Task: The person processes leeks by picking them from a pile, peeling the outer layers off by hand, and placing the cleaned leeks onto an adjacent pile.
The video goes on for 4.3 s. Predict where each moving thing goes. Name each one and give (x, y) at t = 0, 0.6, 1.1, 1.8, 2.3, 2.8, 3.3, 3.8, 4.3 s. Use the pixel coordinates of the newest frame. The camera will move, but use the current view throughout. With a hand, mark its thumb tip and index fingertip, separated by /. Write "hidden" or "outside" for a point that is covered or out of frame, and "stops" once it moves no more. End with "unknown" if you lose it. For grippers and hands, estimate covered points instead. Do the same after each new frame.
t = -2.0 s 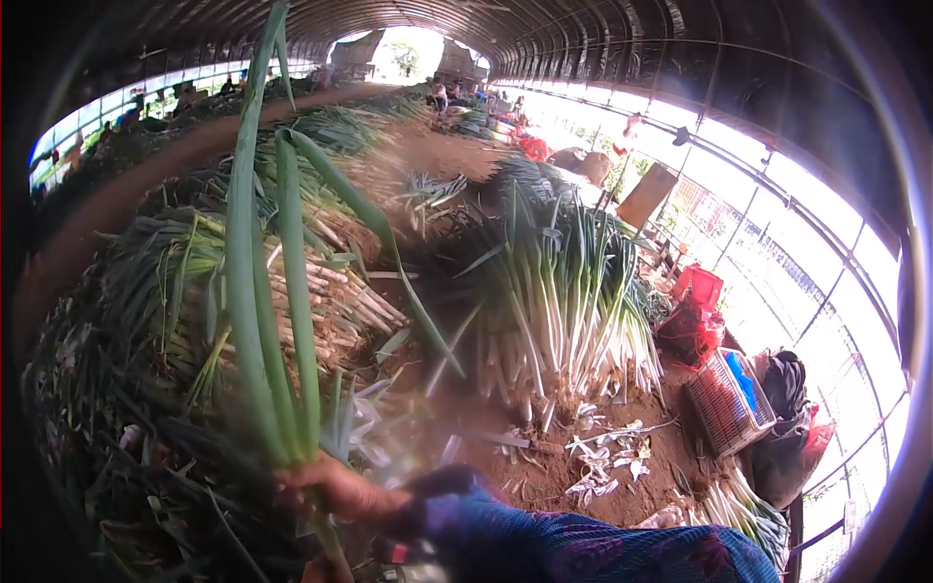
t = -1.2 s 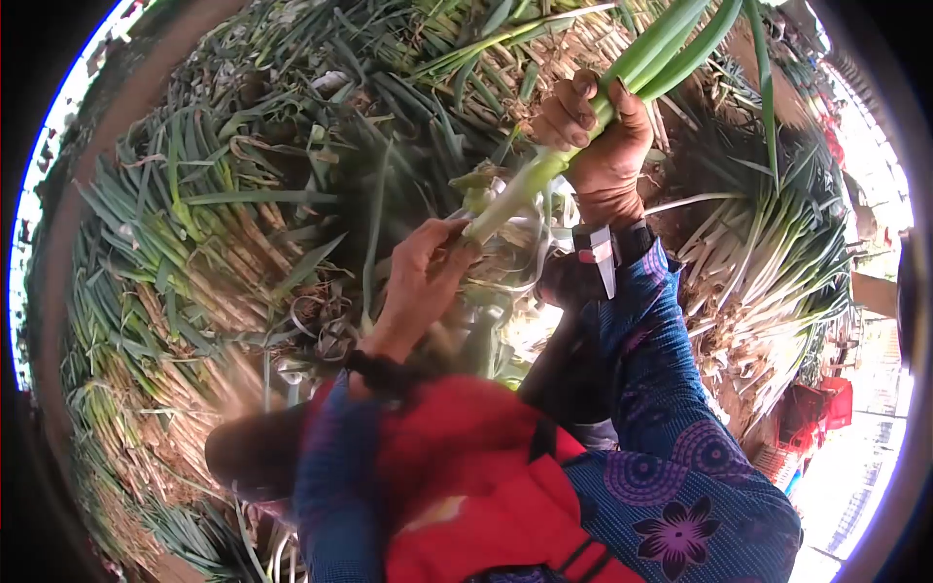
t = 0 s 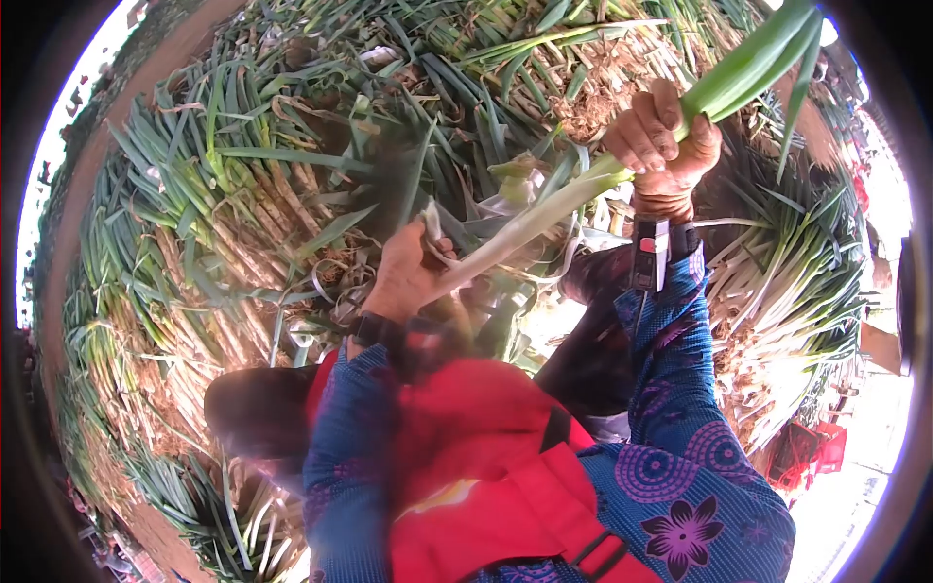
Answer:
long leek with white stalk: (605, 175) (626, 173) (616, 166) (586, 160) (605, 172) (603, 174) (620, 154) stops
left hand: (422, 217)/(436, 223) (454, 267)/(447, 224) (533, 237)/(528, 231) (352, 229)/(356, 231) (296, 278)/(290, 262) (382, 287)/(382, 276) (334, 257)/(324, 238) (444, 206)/(448, 170) (474, 239)/(465, 219)
right hand: (711, 120)/(679, 125) (719, 115)/(693, 118) (694, 100)/(661, 103) (671, 89)/(643, 92) (690, 99)/(664, 104) (695, 104)/(676, 109) (711, 120)/(695, 125) (690, 115)/(671, 116) (713, 110)/(686, 98)

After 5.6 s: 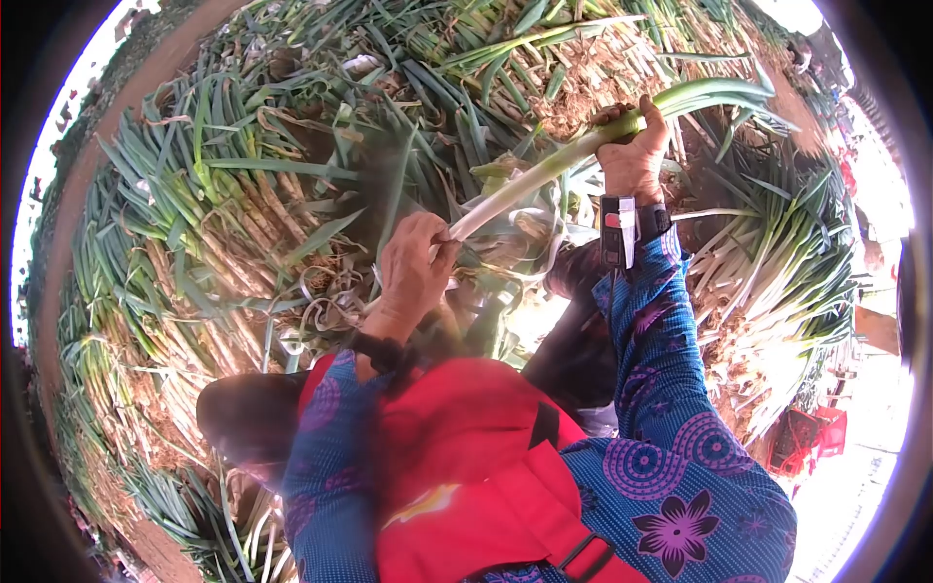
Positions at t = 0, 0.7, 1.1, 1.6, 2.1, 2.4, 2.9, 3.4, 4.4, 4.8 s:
long leek with white stalk: (583, 146) (564, 150) (562, 149) (562, 146) (567, 150) (567, 149) (567, 157) (579, 159) stops
left hand: (451, 244)/(439, 237) (355, 242)/(346, 244) (255, 279)/(253, 274) (401, 245)/(401, 234) (416, 252)/(416, 245) (411, 251)/(412, 245) (395, 260)/(401, 264) (294, 286)/(302, 285) (408, 299)/(393, 282) (411, 302)/(392, 289)
right hand: (645, 98)/(627, 107) (638, 105)/(619, 112) (654, 103)/(641, 112) (649, 98)/(635, 107) (653, 99)/(637, 108) (663, 90)/(639, 94) (674, 86)/(631, 72) (693, 95)/(651, 74) (684, 91)/(649, 83) (674, 91)/(645, 92)

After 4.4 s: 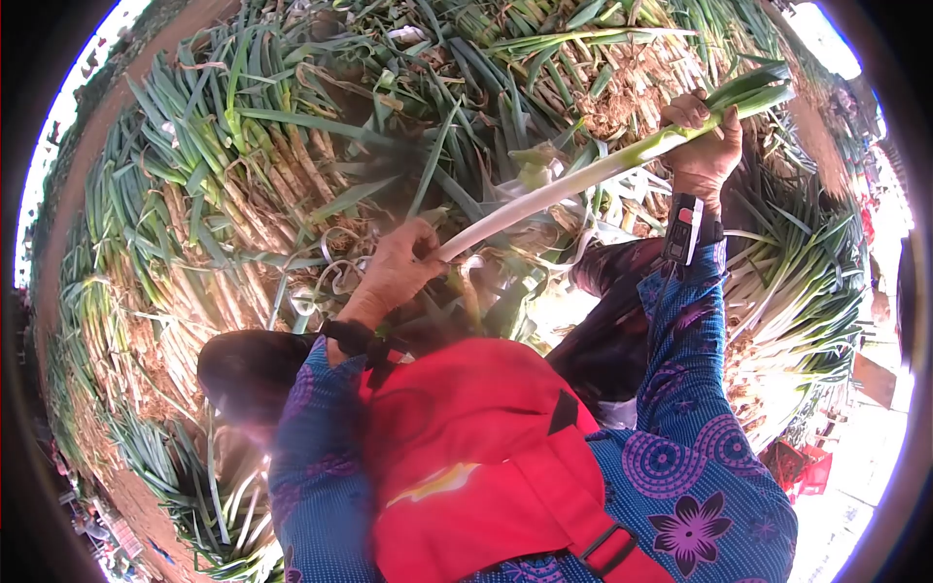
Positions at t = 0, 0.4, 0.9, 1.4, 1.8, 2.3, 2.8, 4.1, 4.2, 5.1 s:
long leek with white stalk: (636, 153) (631, 156) (622, 161) (623, 158) (620, 155) (619, 141) (622, 135) (347, 146) (209, 253) outside
left hand: (443, 269)/(429, 249) (445, 272)/(428, 256) (434, 270)/(425, 253) (418, 255)/(419, 244) (382, 252)/(382, 239) (479, 205)/(477, 165) (486, 179)/(484, 172) (310, 369)/(326, 363) (281, 421)/(295, 414) (269, 564)/(277, 551)
right hand: (739, 112)/(708, 98) (729, 110)/(701, 105) (710, 123)/(694, 131) (711, 130)/(692, 133) (711, 129)/(696, 138) (704, 113)/(686, 121) (695, 112)/(677, 120) (416, 68)/(413, 70) (316, 56)/(303, 70) (130, 497)/(130, 486)

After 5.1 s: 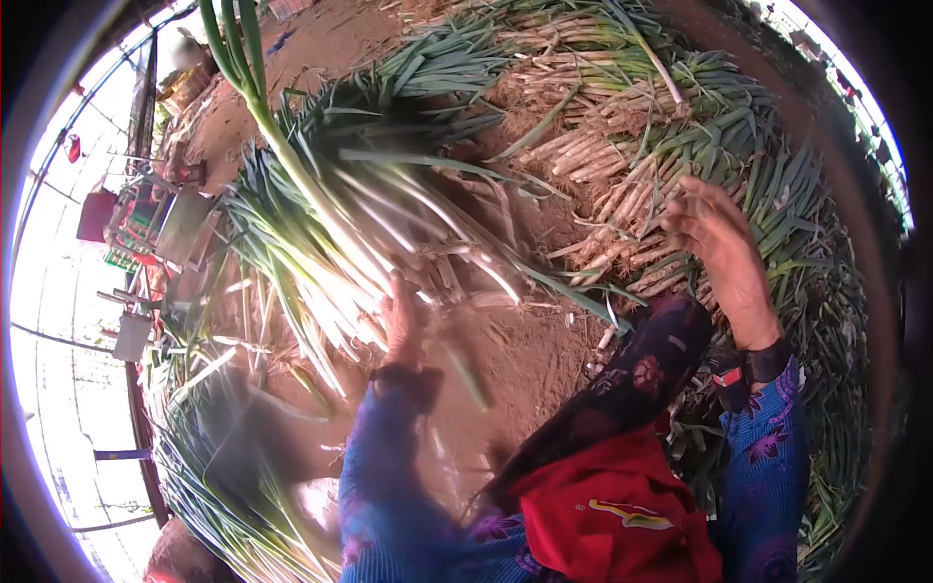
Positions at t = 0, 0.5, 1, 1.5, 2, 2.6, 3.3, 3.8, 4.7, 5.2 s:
long leek with white stalk: (296, 168) (369, 219) hidden hidden hidden hidden hidden hidden hidden hidden
leek with dirty brown outer skin: hidden hidden hidden (818, 342) (826, 327) (832, 390) (803, 515) (839, 457) hidden (811, 560)
left hand: (391, 275)/(411, 291) (498, 278)/(492, 269) (800, 275)/(796, 265) (809, 332)/(806, 324) (808, 326)/(806, 322) (782, 366)/(776, 369) (792, 517)/(789, 516) (810, 457)/(813, 450) (777, 512)/(782, 511) (785, 511)/(782, 515)
right hand: (715, 208)/(688, 183) (799, 420)/(798, 412) (741, 433)/(735, 427) (747, 360)/(742, 358) (760, 339)/(760, 329) (765, 461)/(761, 454) outside/(711, 576) (724, 509)/(732, 503) (807, 521)/(809, 511) (807, 541)/(807, 532)

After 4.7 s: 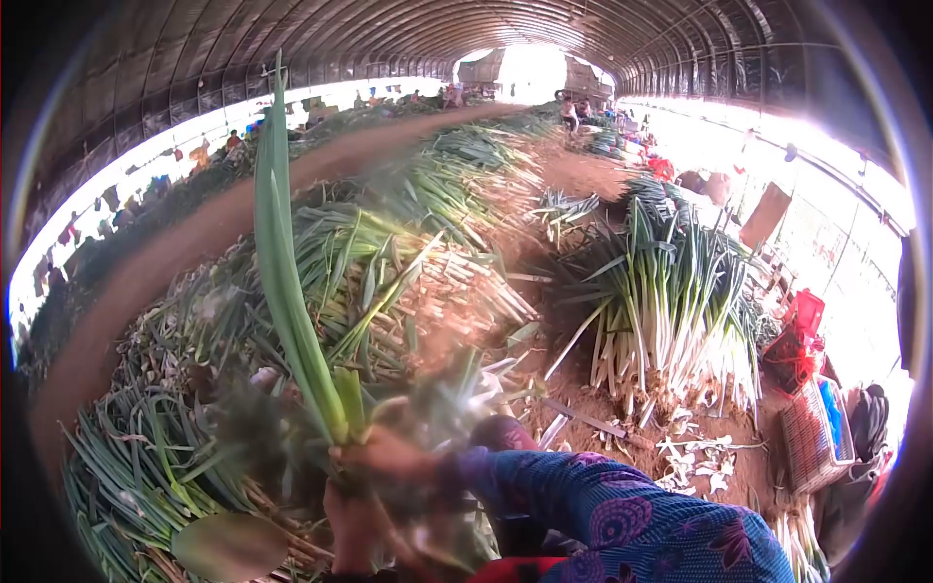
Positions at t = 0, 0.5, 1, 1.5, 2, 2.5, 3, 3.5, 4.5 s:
leek with dirty brown outer skin: (338, 423) (364, 428) (411, 405) (407, 381) (352, 437) (343, 460) (357, 462) (376, 463) (285, 502)
left hand: (359, 488)/(355, 470) (353, 454)/(360, 453) (307, 543)/(305, 543) (293, 516)/(281, 505) (346, 433)/(342, 424) (325, 451)/(311, 442) (348, 463)/(328, 451) (350, 466)/(340, 452) (250, 488)/(256, 476)
right hand: (335, 454)/(327, 444) (359, 383)/(353, 389) (432, 323)/(427, 324) (434, 343)/(423, 343) (363, 451)/(338, 445) (360, 466)/(346, 463) (367, 476)/(371, 472) (380, 482)/(367, 487) (389, 486)/(383, 474)

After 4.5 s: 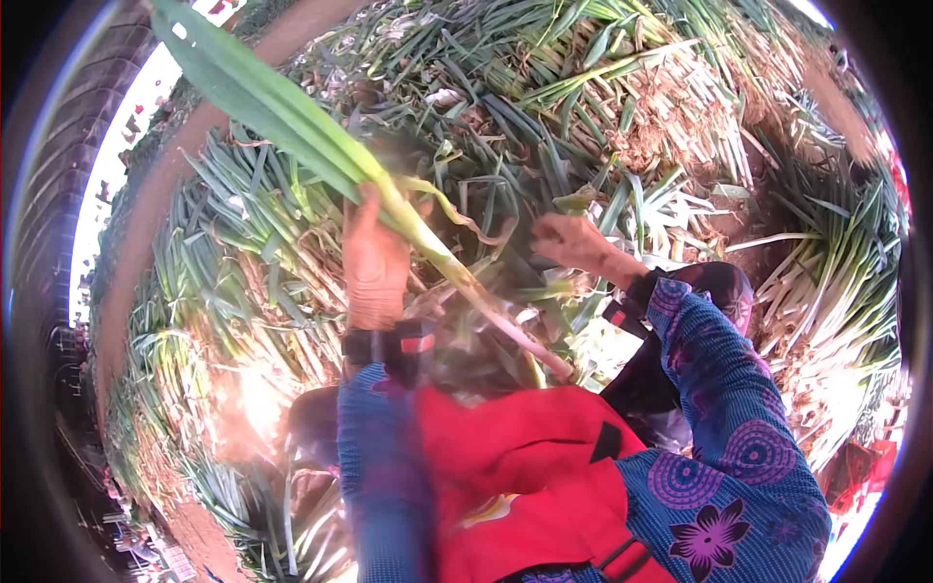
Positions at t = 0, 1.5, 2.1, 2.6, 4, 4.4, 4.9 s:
leek with dirty brown outer skin: (391, 204) (345, 213) (438, 178) (556, 197) (576, 204) (628, 178) (668, 164)
left hand: (362, 186)/(379, 173) (318, 212)/(343, 194) (419, 176)/(440, 170) (529, 201)/(541, 187) (503, 220)/(514, 220) (400, 271)/(397, 271) (309, 289)/(315, 286)
right hand: (536, 250)/(536, 232) (606, 256)/(606, 252) (561, 219)/(550, 195) (547, 168)/(543, 174) (603, 121)/(582, 127) (705, 105)/(683, 106) (744, 126)/(726, 119)

